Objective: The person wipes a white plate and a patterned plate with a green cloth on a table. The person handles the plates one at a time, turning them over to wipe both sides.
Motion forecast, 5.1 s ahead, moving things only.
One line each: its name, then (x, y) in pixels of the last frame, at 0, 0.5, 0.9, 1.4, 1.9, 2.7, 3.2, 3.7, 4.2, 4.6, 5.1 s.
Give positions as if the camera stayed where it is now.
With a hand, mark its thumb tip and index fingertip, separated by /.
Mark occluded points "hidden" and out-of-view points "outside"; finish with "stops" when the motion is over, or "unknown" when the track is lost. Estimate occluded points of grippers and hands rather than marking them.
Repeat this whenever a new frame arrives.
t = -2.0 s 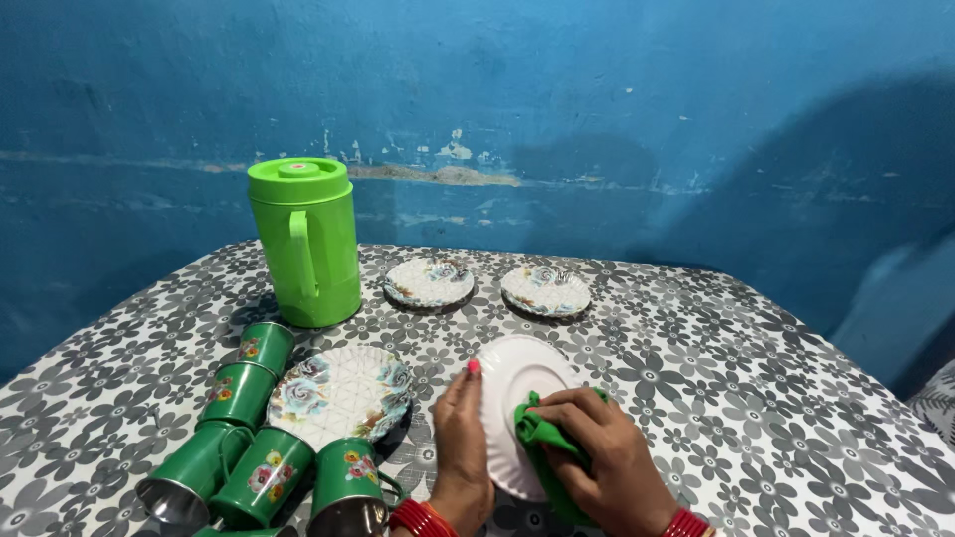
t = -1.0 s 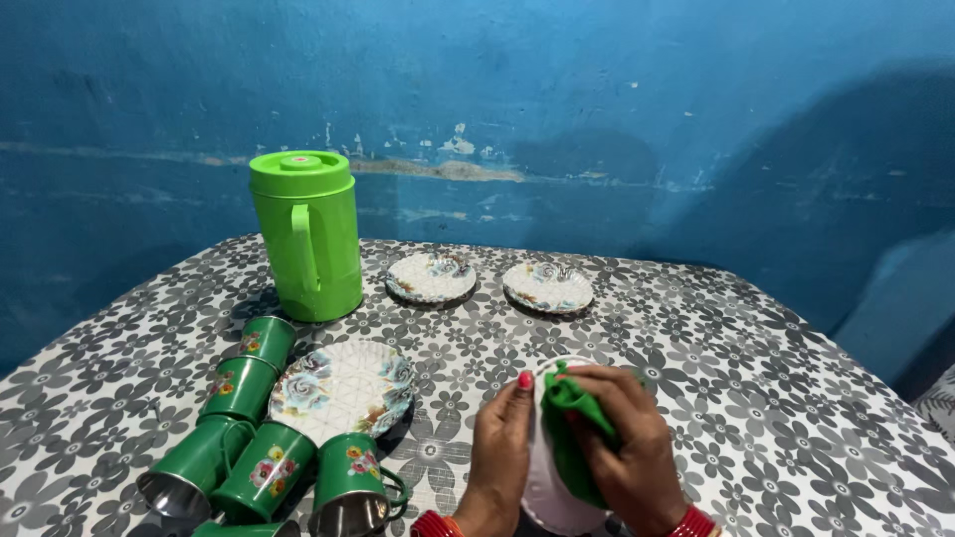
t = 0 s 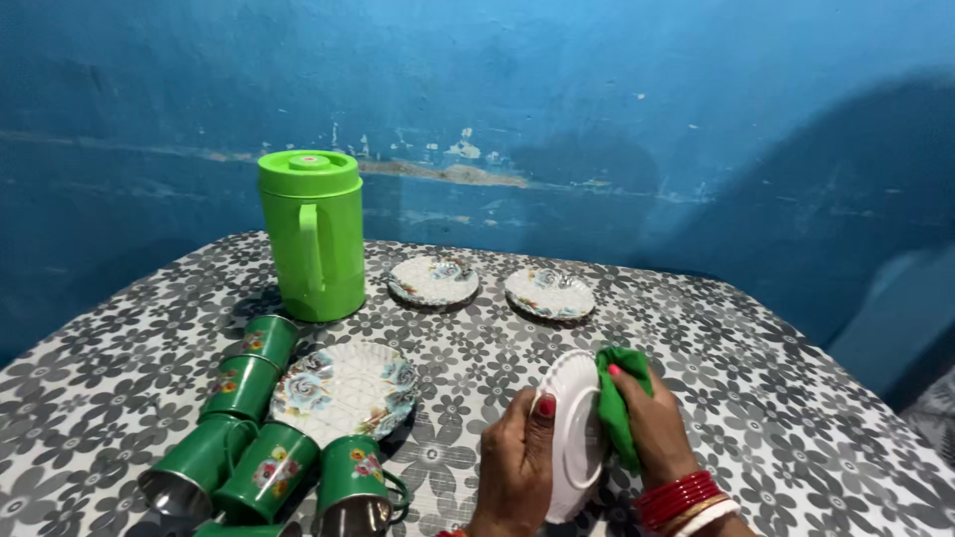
white plate with scalloped rim: (571, 436) (577, 450) (558, 423) (570, 427) (587, 452) (569, 437) (567, 435) (553, 429) (565, 433) stops
green cloth: (621, 400) (613, 415) (618, 409) (604, 405) (636, 399) (615, 402) (614, 406) (584, 398) (595, 396) (575, 384) (595, 386)
left hand: (538, 403)/(560, 406) (557, 404)/(581, 410) (514, 378)/(546, 394) (537, 392)/(562, 406) (547, 383)/(565, 428) (533, 384)/(561, 409) (519, 381)/(557, 404) (503, 373)/(539, 393) (519, 381)/(555, 401) (512, 379)/(548, 394) (506, 376)/(542, 395)
right hand: (617, 371)/(604, 364) (609, 400)/(599, 373) (617, 384)/(606, 374) (603, 384)/(599, 357) (626, 381)/(618, 361) (608, 384)/(613, 362) (614, 384)/(617, 353) (575, 425)/(578, 358) (604, 408)/(591, 373) (584, 422)/(566, 363) (601, 409)/(588, 363)

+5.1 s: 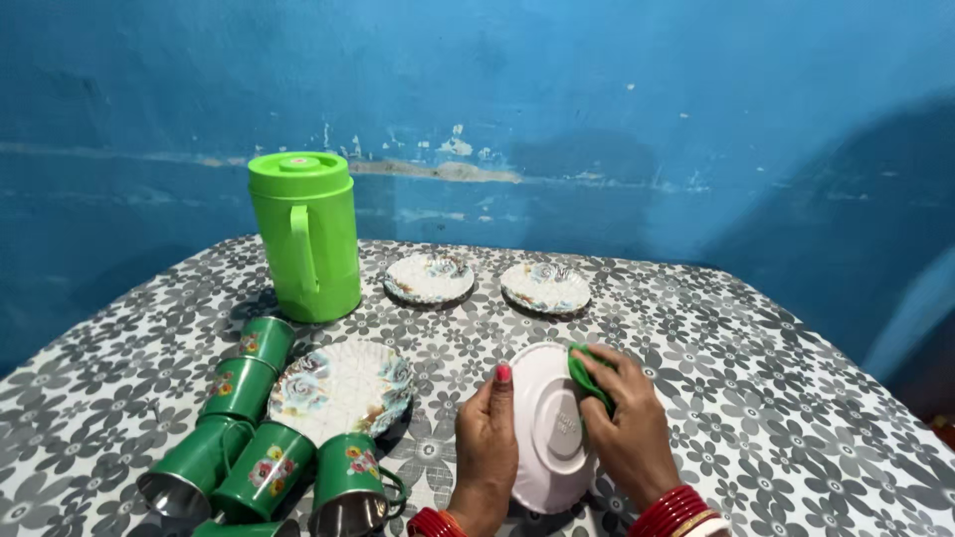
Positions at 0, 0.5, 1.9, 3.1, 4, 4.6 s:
white plate with scalloped rim: (552, 427) (553, 421) (557, 422) (547, 418) (506, 394) (525, 406)
green cloth: (588, 377) (581, 368) (540, 388) (597, 396) (547, 401) (562, 394)
left hand: (498, 370)/(534, 387) (502, 373)/(537, 395) (515, 373)/(541, 388) (495, 369)/(523, 381) (439, 362)/(466, 362) (462, 357)/(493, 364)
right hand: (594, 400)/(581, 354) (588, 400)/(572, 351) (563, 431)/(537, 371) (593, 392)/(590, 360) (559, 428)/(536, 385) (573, 416)/(553, 369)

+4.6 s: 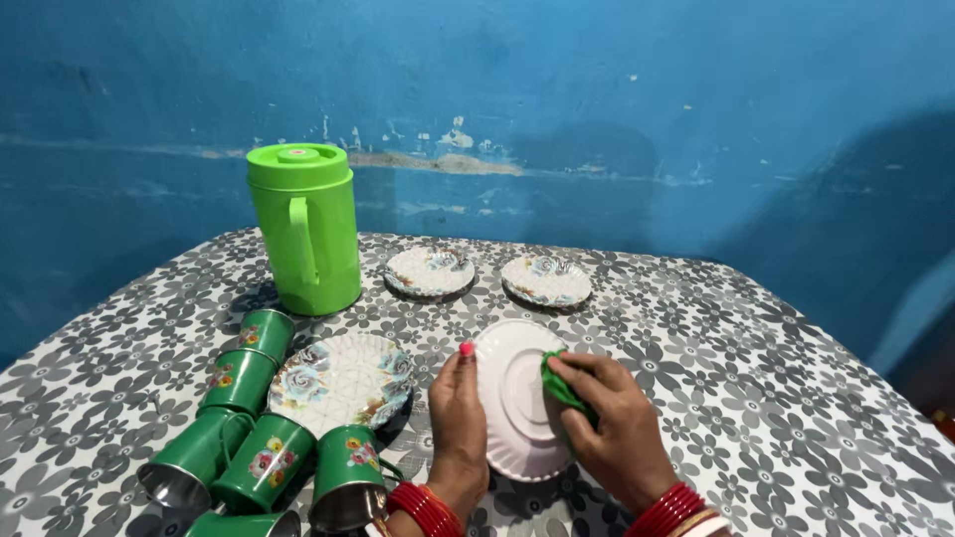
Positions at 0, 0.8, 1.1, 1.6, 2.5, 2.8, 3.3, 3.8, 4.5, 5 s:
white plate with scalloped rim: (525, 398) (527, 400) (518, 399) (526, 399) (524, 397) (529, 399) (551, 411) (562, 419) (567, 438) (565, 419)
green cloth: (563, 386) (564, 394) (532, 412) (556, 395) (533, 409) (582, 395) (607, 384) (596, 384) (606, 394) (629, 385)
left hand: (462, 349)/(493, 356) (464, 351)/(498, 362) (453, 348)/(483, 352) (461, 351)/(493, 358) (459, 349)/(488, 353) (462, 355)/(495, 357) (504, 361)/(532, 385) (524, 375)/(544, 396) (555, 384)/(570, 396) (531, 375)/(559, 393)
right hand: (573, 408)/(554, 361) (572, 412)/(553, 366) (547, 443)/(517, 395) (567, 417)/(545, 370) (552, 438)/(522, 388) (592, 396)/(570, 354) (604, 371)/(596, 347) (595, 373)/(588, 352) (605, 399)/(594, 360) (617, 367)/(616, 342)

